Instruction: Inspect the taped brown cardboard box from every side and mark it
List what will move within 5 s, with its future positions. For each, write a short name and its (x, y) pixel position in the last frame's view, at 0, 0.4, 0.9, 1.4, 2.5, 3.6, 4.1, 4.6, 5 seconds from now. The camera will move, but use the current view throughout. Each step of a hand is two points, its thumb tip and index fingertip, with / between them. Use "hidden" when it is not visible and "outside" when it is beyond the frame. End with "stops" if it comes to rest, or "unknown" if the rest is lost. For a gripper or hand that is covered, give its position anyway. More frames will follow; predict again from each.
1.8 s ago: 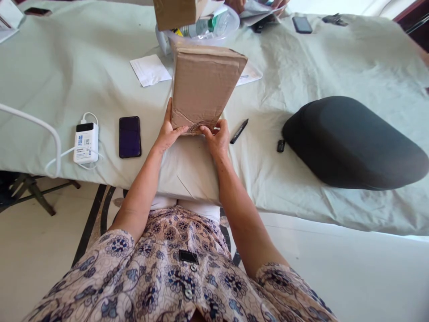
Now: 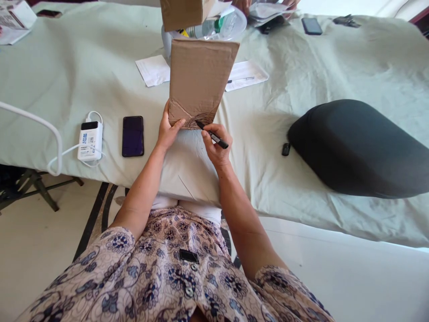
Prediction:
black marker pen: (212, 136) (231, 130) (245, 125) (230, 126) (236, 123) (234, 131) stops
smartphone with dark purple screen: (133, 136) (133, 136) (133, 136) (133, 136) (136, 136) (158, 136) (159, 136) stops
left hand: (184, 120)/(170, 98) (185, 120)/(170, 98) (185, 121)/(171, 101) (184, 120)/(169, 103) (131, 136)/(122, 128) (143, 126)/(139, 122) (146, 123)/(141, 123) (151, 128)/(151, 130) (151, 130)/(151, 127)
right hand: (204, 131)/(202, 133) (226, 121)/(222, 127) (240, 119)/(233, 119) (218, 134)/(222, 128) (233, 125)/(235, 118) (213, 125)/(210, 126) (198, 135)/(197, 138) (190, 141)/(187, 143) (199, 136)/(195, 136)

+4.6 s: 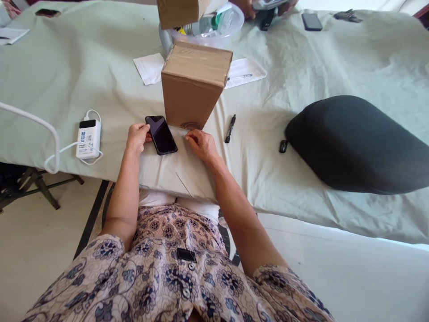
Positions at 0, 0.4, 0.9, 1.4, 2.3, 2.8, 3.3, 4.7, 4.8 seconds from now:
taped brown cardboard box: (194, 85) (194, 85) (194, 85) (194, 85) (194, 85) (194, 85) (194, 85) (199, 93) (201, 91)
smartphone with dark purple screen: (161, 135) (160, 134) (166, 142) (192, 140) (130, 138) stops
left hand: (149, 126)/(149, 128) (149, 128)/(149, 125) (158, 133)/(156, 128) (182, 130)/(184, 122) (119, 122)/(120, 128) (132, 127)/(123, 122) (179, 116)/(159, 99) (180, 133)/(173, 116) (179, 133)/(174, 117)
right hand: (188, 139)/(185, 140) (197, 133)/(193, 134) (194, 130)/(194, 135) (191, 176)/(196, 170) (188, 161)/(183, 154) (200, 136)/(202, 136) (201, 134)/(211, 117) (212, 122)/(207, 130) (218, 119)/(213, 130)

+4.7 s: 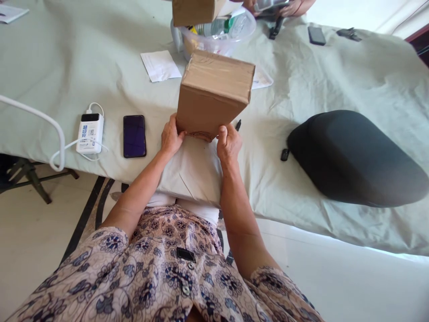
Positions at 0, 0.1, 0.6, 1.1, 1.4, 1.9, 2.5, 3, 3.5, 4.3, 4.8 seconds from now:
taped brown cardboard box: (212, 95) (214, 93) (212, 91) (222, 91) (221, 92) (221, 92) (212, 104) (203, 103) (203, 104) (202, 104) (206, 94)
left hand: (184, 133)/(179, 116) (183, 133)/(180, 117) (175, 124)/(177, 113) (180, 125)/(181, 111) (181, 123)/(180, 112) (199, 127)/(182, 104) (196, 127)/(181, 104) (184, 135)/(177, 120) (184, 133)/(179, 123) (179, 116)/(176, 127) (178, 122)/(179, 119)
right hand: (220, 125)/(213, 133) (227, 123)/(219, 133) (230, 123)/(223, 116) (247, 120)/(230, 117) (253, 121)/(229, 117) (244, 121)/(231, 113) (221, 130)/(228, 109) (208, 140)/(214, 123) (224, 124)/(215, 129) (220, 124)/(214, 132) (217, 127)/(216, 127)

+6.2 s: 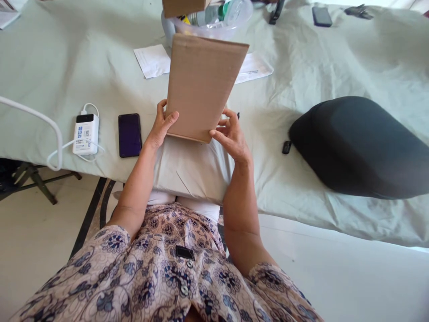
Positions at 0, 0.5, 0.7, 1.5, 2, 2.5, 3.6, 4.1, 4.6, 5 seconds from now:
taped brown cardboard box: (202, 88) (207, 91) (204, 92) (203, 91) (201, 93) (201, 91) (202, 91) (201, 91) (198, 95) (196, 94)
left hand: (174, 115)/(172, 105) (181, 132)/(175, 104) (181, 124)/(175, 106) (174, 106)/(176, 92) (171, 109)/(171, 103) (193, 109)/(182, 74) (190, 99)/(185, 79) (190, 100)/(187, 79) (187, 117)/(168, 83) (201, 140)/(166, 94)
right hand: (210, 132)/(215, 112) (224, 120)/(217, 122) (218, 121)/(218, 123) (214, 124)/(217, 109) (214, 124)/(216, 111) (212, 125)/(214, 112) (213, 109)/(217, 82) (236, 89)/(227, 83) (215, 113)/(216, 95) (213, 115)/(210, 99)

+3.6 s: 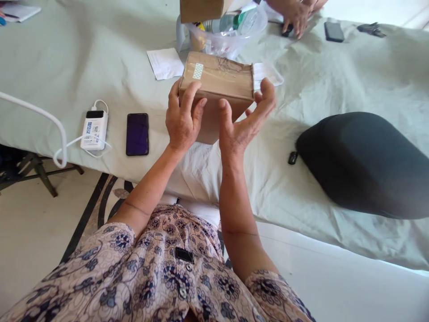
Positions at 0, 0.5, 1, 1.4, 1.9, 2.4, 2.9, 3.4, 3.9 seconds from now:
taped brown cardboard box: (215, 95) (215, 95) (211, 98) (210, 97) (212, 94) (214, 94) (207, 89) (205, 81) (205, 80)
left hand: (203, 102)/(198, 81) (203, 102)/(200, 82) (197, 119)/(181, 84) (209, 143)/(179, 95) (214, 143)/(188, 94) (211, 142)/(186, 91) (184, 116)/(181, 93) (183, 115)/(180, 107) (204, 130)/(169, 98)
right hand: (225, 113)/(231, 87) (251, 95)/(242, 88) (229, 117)/(230, 99) (227, 119)/(224, 103) (224, 112)/(224, 101) (257, 103)/(251, 83) (219, 118)/(217, 108) (204, 136)/(206, 134) (194, 136)/(197, 139)

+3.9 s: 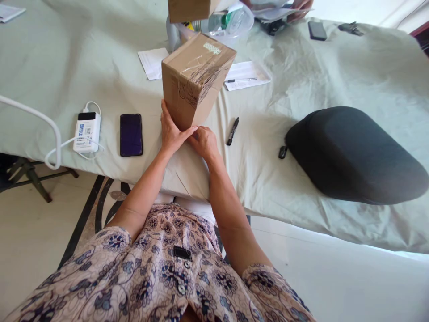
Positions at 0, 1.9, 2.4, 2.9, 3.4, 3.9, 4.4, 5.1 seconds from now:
taped brown cardboard box: (195, 80) (200, 93) (200, 92) (196, 91) (169, 82) (182, 86) (193, 82) (204, 88)
left hand: (197, 129)/(161, 99) (178, 116)/(171, 97) (178, 114)/(171, 95) (174, 112)/(169, 94) (149, 107)/(154, 96) (151, 106)/(166, 99) (179, 116)/(161, 91) (186, 122)/(176, 99)

